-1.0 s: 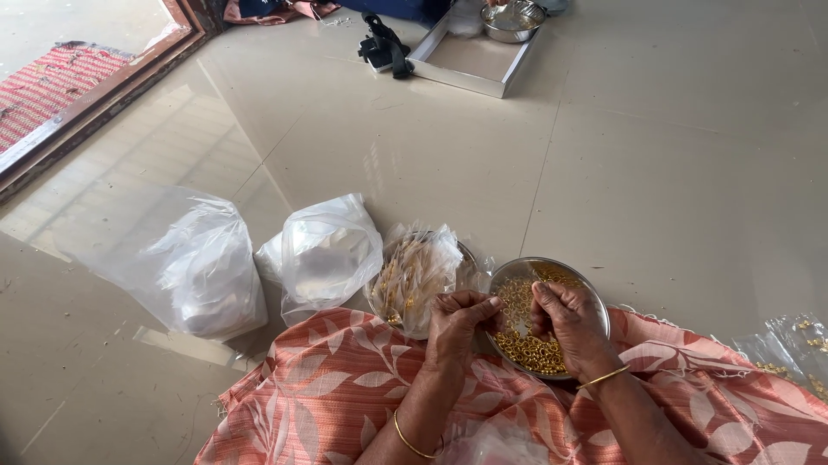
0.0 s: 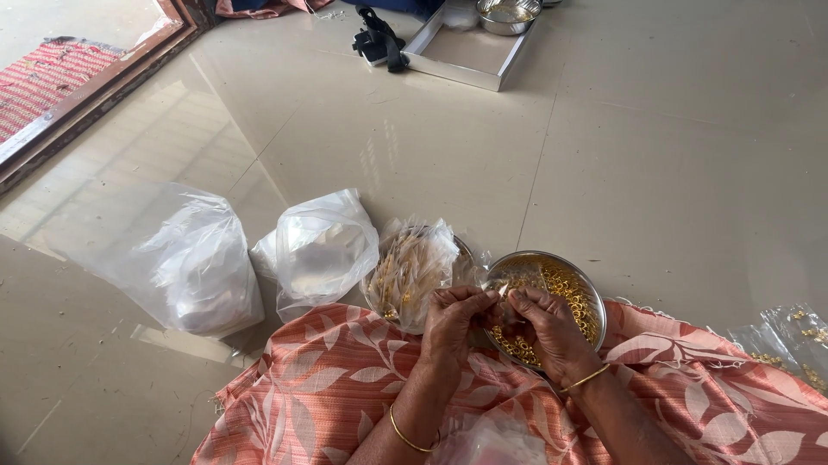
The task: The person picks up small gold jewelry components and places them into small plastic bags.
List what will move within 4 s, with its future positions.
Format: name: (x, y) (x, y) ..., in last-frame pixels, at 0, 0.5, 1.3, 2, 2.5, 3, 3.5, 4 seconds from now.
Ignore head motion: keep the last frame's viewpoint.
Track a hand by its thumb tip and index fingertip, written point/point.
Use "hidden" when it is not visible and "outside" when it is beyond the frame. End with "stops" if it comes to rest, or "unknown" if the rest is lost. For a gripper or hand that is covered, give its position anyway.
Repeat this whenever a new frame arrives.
small clear plastic bag: (514, 289) (521, 290) (520, 294) (519, 292) (520, 323) (515, 322) (510, 320) (516, 320)
left hand: (491, 294)/(495, 301) (507, 299)/(504, 308) (493, 298)/(495, 295) (496, 299)/(497, 301) (509, 306)/(505, 313) (497, 290)/(505, 304) (492, 291)/(497, 301) (505, 304)/(507, 304)
right hand: (512, 291)/(510, 306) (514, 301)/(513, 305) (509, 303)/(510, 312) (516, 287)/(508, 313) (519, 309)/(524, 311) (517, 298)/(516, 307) (510, 301)/(509, 312) (515, 293)/(512, 297)

